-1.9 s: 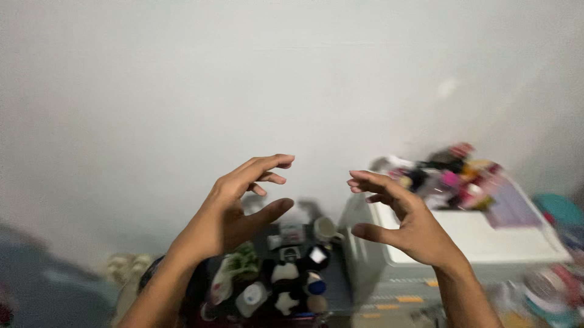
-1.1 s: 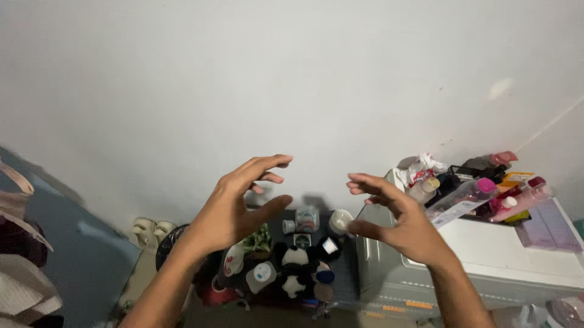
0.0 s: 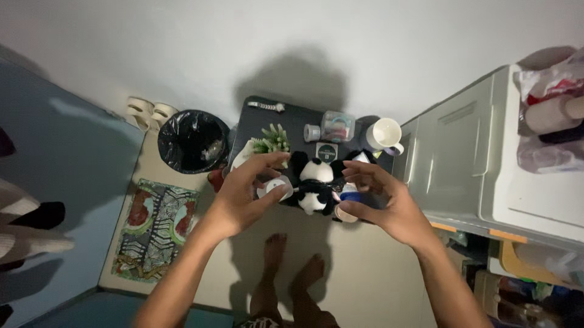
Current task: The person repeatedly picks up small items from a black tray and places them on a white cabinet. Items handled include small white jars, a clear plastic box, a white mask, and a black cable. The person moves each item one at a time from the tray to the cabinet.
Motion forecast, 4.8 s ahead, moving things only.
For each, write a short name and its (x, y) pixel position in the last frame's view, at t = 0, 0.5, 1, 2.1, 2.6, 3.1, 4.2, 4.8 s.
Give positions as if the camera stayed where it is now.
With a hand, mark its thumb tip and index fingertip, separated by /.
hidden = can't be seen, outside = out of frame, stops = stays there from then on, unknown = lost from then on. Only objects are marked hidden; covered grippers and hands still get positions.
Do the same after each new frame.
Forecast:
small white jar with blue label: (276, 187) (276, 187) (276, 187) (306, 202) (467, 202) outside outside outside
left hand: (284, 191)/(285, 154) (286, 201)/(287, 169) (281, 200)/(280, 168) (311, 218)/(311, 188) (453, 235)/(487, 173) outside outside outside
right hand: (344, 206)/(346, 165) (332, 213)/(334, 174) (331, 215)/(334, 178) (312, 219)/(312, 194) (457, 243)/(470, 185) outside outside outside

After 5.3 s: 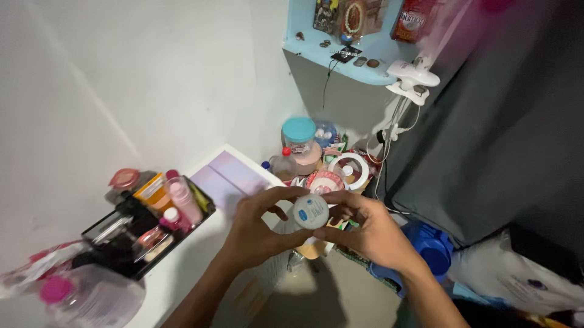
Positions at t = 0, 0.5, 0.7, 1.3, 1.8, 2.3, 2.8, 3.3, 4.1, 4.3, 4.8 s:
small white jar with blue label: (311, 211) (311, 176) (302, 172) (231, 182) (229, 183) (223, 181) (221, 180) (216, 185) stops
left hand: (309, 233)/(307, 191) (308, 194)/(306, 158) (301, 190)/(297, 154) (233, 203)/(220, 166) (234, 200)/(218, 173) (231, 198)/(214, 178) (228, 196)/(213, 175) (231, 189)/(218, 154) (217, 185)/(209, 139) (212, 196)/(204, 150) (160, 287)/(153, 225)
right hand: (319, 237)/(316, 203) (319, 199)/(317, 172) (310, 195)/(309, 167) (247, 202)/(235, 175) (243, 199)/(234, 178) (232, 190)/(224, 179) (231, 191)/(222, 174) (272, 191)/(253, 137) (307, 177)/(291, 125) (305, 180)/(290, 127) (280, 262)/(264, 188)

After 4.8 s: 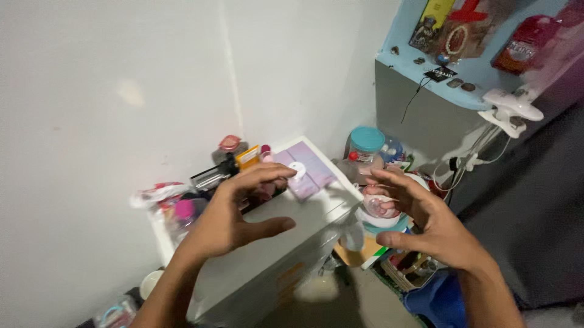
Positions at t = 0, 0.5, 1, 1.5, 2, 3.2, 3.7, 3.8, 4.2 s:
small white jar with blue label: hidden hidden hidden outside outside outside outside outside (136, 325)
left hand: (289, 227)/(293, 177) outside/(184, 326) outside outside outside outside outside (141, 326)/(140, 327) outside
right hand: (381, 238)/(375, 173) outside/(324, 301) outside outside outside outside (146, 327)/(134, 313) (143, 325)/(137, 315) outside/(121, 319)

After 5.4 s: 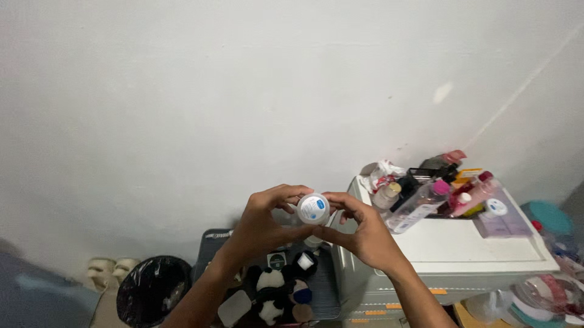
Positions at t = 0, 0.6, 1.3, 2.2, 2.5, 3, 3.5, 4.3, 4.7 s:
small white jar with blue label: (313, 209) (351, 226) outside outside outside outside outside (549, 204) (499, 209)
left hand: (315, 231)/(313, 192) (353, 253)/(355, 209) outside outside outside outside outside (556, 213)/(552, 201) (500, 221)/(497, 202)
right hand: (317, 234)/(319, 199) (352, 256)/(355, 216) outside outside outside outside outside (543, 219)/(547, 200) (499, 215)/(498, 203)

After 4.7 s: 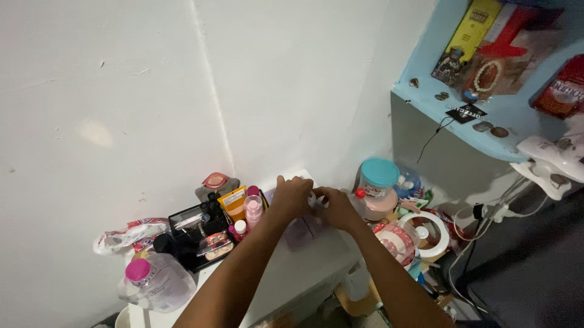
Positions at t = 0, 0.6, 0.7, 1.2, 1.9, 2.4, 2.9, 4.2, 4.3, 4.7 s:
small white jar with blue label: (313, 200) (313, 198) (313, 198) (301, 197) stops
left hand: (313, 215)/(306, 195) (305, 201)/(307, 189) (315, 215)/(309, 187) (322, 226)/(328, 172) (312, 247)/(322, 186) (314, 269)/(326, 208) outside unknown
right hand: (313, 208)/(311, 193) (312, 207)/(313, 191) (311, 209)/(314, 186) (351, 230)/(349, 182) (388, 246)/(385, 196) (389, 263)/(386, 210) outside/(330, 307) outside outside outside

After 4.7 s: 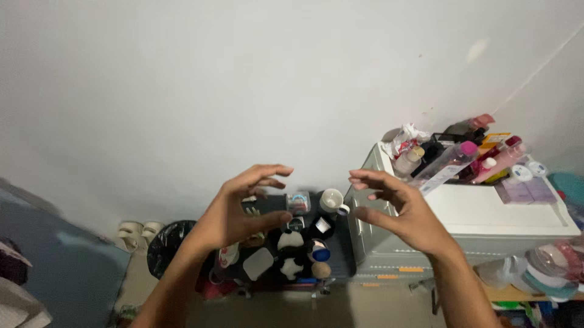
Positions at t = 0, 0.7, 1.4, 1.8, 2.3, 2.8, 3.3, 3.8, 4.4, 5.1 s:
small white jar with blue label: (323, 225) (323, 225) (328, 224) (330, 224) (330, 217) (350, 185) (378, 173) (371, 183) (376, 196) (508, 265)
left hand: (292, 218)/(293, 173) (321, 236)/(316, 213) (333, 224)/(331, 215) (333, 228)/(332, 218) (335, 224)/(335, 211) (347, 191)/(349, 178) (371, 189)/(376, 159) (364, 200)/(370, 168) (370, 201)/(373, 182) (499, 268)/(500, 244)
right hand: (358, 216)/(353, 174) (338, 234)/(339, 217) (332, 219)/(334, 217) (332, 222)/(336, 221) (335, 216)/(335, 215) (356, 199)/(352, 181) (383, 195)/(384, 162) (378, 205)/(378, 169) (384, 211)/(381, 178) (507, 283)/(506, 245)

